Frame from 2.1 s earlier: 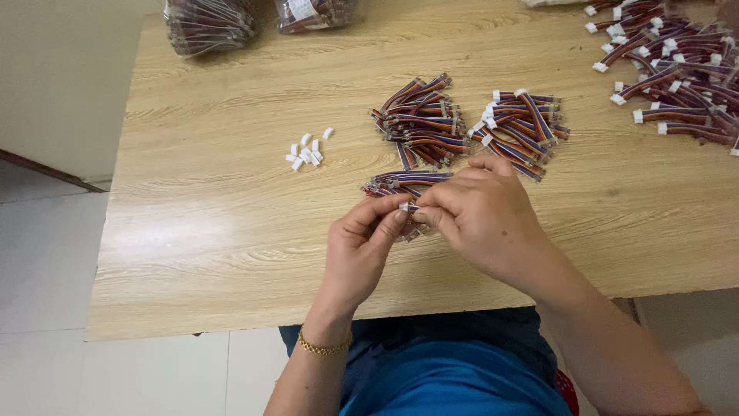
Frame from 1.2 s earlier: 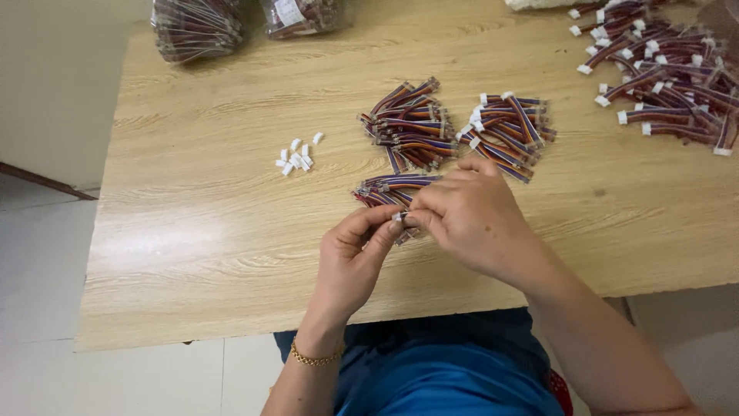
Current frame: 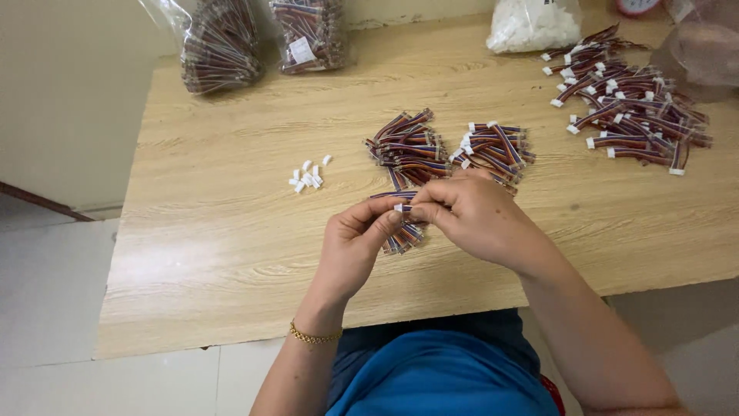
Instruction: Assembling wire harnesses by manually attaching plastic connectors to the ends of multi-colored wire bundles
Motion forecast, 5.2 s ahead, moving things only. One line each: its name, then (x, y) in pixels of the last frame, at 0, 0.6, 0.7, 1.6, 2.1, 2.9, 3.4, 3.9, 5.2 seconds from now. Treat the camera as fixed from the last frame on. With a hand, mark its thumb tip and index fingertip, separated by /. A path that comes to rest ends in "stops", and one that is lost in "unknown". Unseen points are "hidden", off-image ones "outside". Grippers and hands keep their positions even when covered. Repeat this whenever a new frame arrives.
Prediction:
multi-colored wire bundle: (410, 208) (405, 208) (406, 210) (392, 183) (394, 193) (420, 161) (408, 166) (413, 164) (411, 177)
white plastic connector: (398, 208) (396, 208) (395, 209) (382, 184) (387, 193) (383, 155) (372, 160) (380, 157) (392, 180)
left hand: (402, 214)/(407, 200) (395, 215)/(400, 201) (399, 214)/(405, 202) (385, 187)/(390, 177) (386, 197)/(392, 188) (394, 182)/(396, 176) (392, 173)/(394, 185) (388, 180)/(390, 182) (389, 178)/(397, 172)
right hand: (412, 206)/(415, 215) (412, 207)/(410, 209) (409, 205)/(411, 211) (394, 182)/(401, 188) (395, 189)/(396, 201) (420, 163)/(423, 174) (408, 164)/(414, 171) (406, 163)/(405, 153) (413, 187)/(416, 192)

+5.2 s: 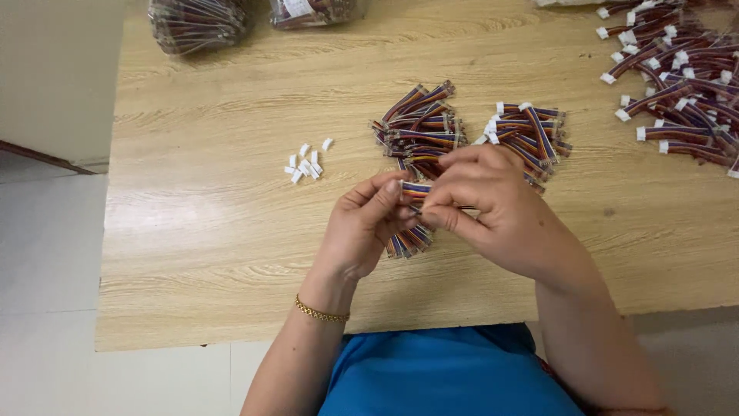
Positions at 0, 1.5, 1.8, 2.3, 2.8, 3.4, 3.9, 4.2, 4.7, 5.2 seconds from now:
multi-colored wire bundle: (423, 192) (419, 194) (416, 195) (417, 194) (418, 194) (416, 192) (470, 155) (497, 162) hidden hidden
white plastic connector: (401, 187) (401, 195) (397, 196) (399, 196) (402, 195) (403, 193) (453, 151) (486, 157) hidden hidden
multi-colored wire bundle: hidden hidden hidden hidden hidden hidden hidden hidden (378, 262) (393, 302)
left hand: (397, 186)/(406, 177) (401, 200)/(405, 185) (396, 201)/(402, 184) (399, 202)/(405, 186) (402, 202)/(406, 184) (401, 197)/(406, 182) (372, 186)/(374, 170) (360, 203)/(362, 190) (328, 279)/(338, 271) (350, 323)/(373, 323)
right hand: (425, 215)/(428, 218) (418, 207)/(432, 212) (416, 208)/(425, 211) (416, 206)/(424, 213) (414, 205)/(423, 211) (413, 201)/(422, 206) (485, 165)/(476, 156) (490, 160)/(488, 152) (383, 276)/(399, 275) (422, 311)/(426, 312)

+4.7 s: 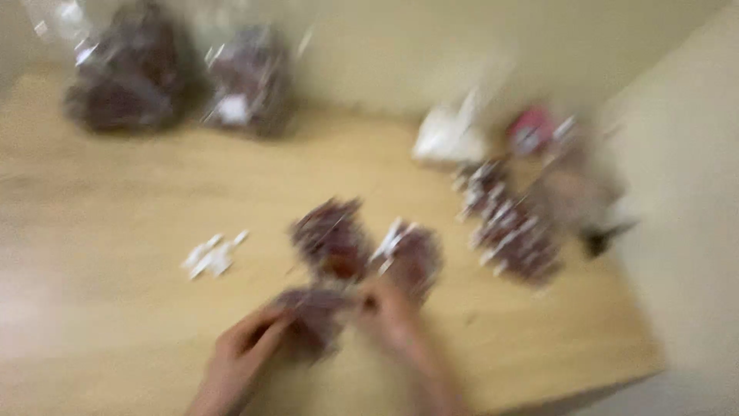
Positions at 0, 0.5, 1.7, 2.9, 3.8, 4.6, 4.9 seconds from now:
multi-colored wire bundle: (337, 302) (355, 341) (398, 235) (412, 233) (385, 252) (385, 237) (389, 234)
left hand: (286, 326)/(296, 316) (310, 373)/(335, 369) (394, 253)/(400, 247) (373, 250)/(376, 253) (375, 259)/(374, 257) (292, 192)/(283, 189) (292, 189)/(285, 187)
right hand: (343, 315)/(359, 312) (384, 347)/(389, 347) (406, 226)/(407, 220) (444, 218)/(445, 211) (391, 251)/(391, 255) (386, 241)/(383, 245) (385, 235)/(384, 243)

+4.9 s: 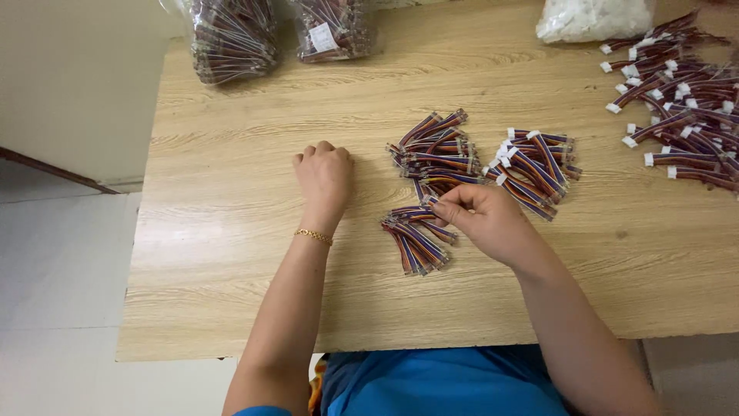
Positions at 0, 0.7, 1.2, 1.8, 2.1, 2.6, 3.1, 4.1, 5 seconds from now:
multi-colored wire bundle: (440, 205) (431, 226) stops
left hand: (349, 163)/(343, 161) (398, 210)/(409, 201) stops
right hand: (436, 205)/(434, 214) (428, 222)/(429, 235) (428, 222)/(430, 237) (432, 225)/(432, 238) (432, 227)/(432, 237) (431, 225)/(433, 239) (427, 225)/(431, 239) (430, 224)/(436, 233) (432, 226)/(439, 236)

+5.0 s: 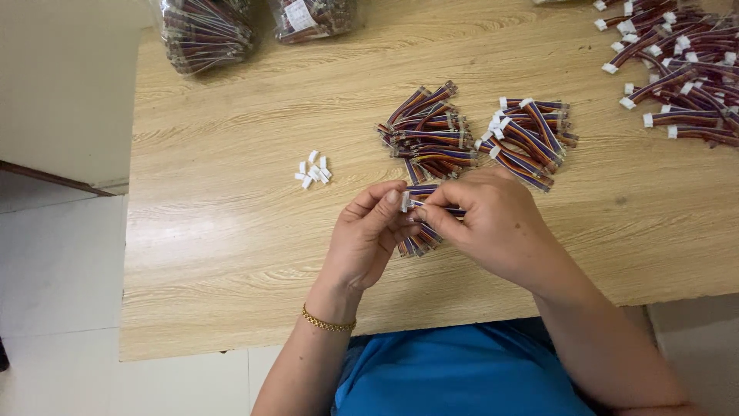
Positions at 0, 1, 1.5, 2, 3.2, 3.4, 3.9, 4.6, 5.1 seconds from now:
white plastic connector: (405, 202) (405, 203) (405, 203) (405, 203) (411, 205) (411, 206) (424, 207) stops
left hand: (394, 196)/(403, 187) (394, 198)/(401, 187) (392, 199)/(400, 190) (391, 200)/(397, 191) (400, 202)/(402, 191) (401, 202)/(404, 189) (411, 205)/(415, 195) stops
right hand: (425, 205)/(433, 216) (429, 208)/(431, 214) (427, 209)/(430, 215) (425, 208)/(429, 214) (432, 202)/(439, 216) (431, 210)/(437, 216) (449, 209)/(457, 217) (439, 205)/(445, 216) (439, 205)/(447, 216)

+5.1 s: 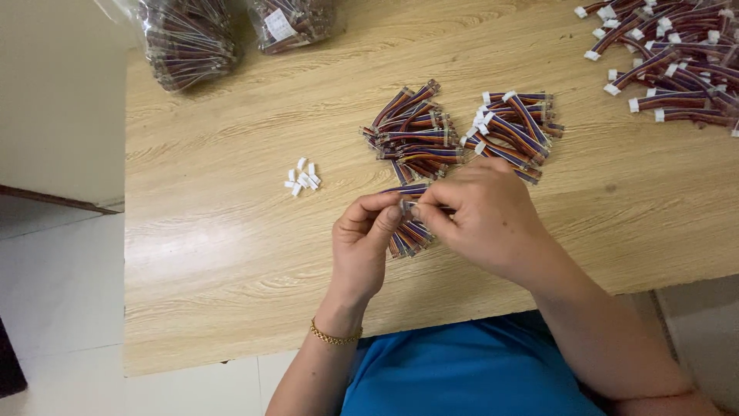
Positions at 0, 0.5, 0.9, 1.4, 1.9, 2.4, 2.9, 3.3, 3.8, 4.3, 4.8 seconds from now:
multi-colored wire bundle: (413, 206) (413, 208) (411, 204) (408, 206) (406, 204) (406, 208) (405, 202) (422, 184) (418, 192) (422, 186) (404, 190)
white plastic connector: (404, 207) (405, 209) (404, 204) (399, 205) (397, 204) (398, 208) (398, 200) (382, 181) (380, 186) (383, 180) (386, 188)
left hand: (393, 209)/(393, 198) (393, 210)/(395, 198) (400, 208)/(400, 196) (396, 206)/(399, 198) (393, 205)/(395, 195) (396, 210)/(398, 202) (393, 202)/(396, 194) (369, 197)/(379, 187) (400, 201)/(401, 207) (391, 205)/(393, 202) (391, 204)/(398, 202)
right hand: (421, 205)/(430, 216) (419, 206)/(428, 216) (417, 200)/(426, 209) (412, 207)/(421, 213) (409, 203)/(417, 213) (410, 206)/(418, 217) (408, 198)/(413, 211) (429, 190)/(436, 204) (422, 189)/(431, 199) (429, 186)/(437, 194) (404, 197)/(408, 201)

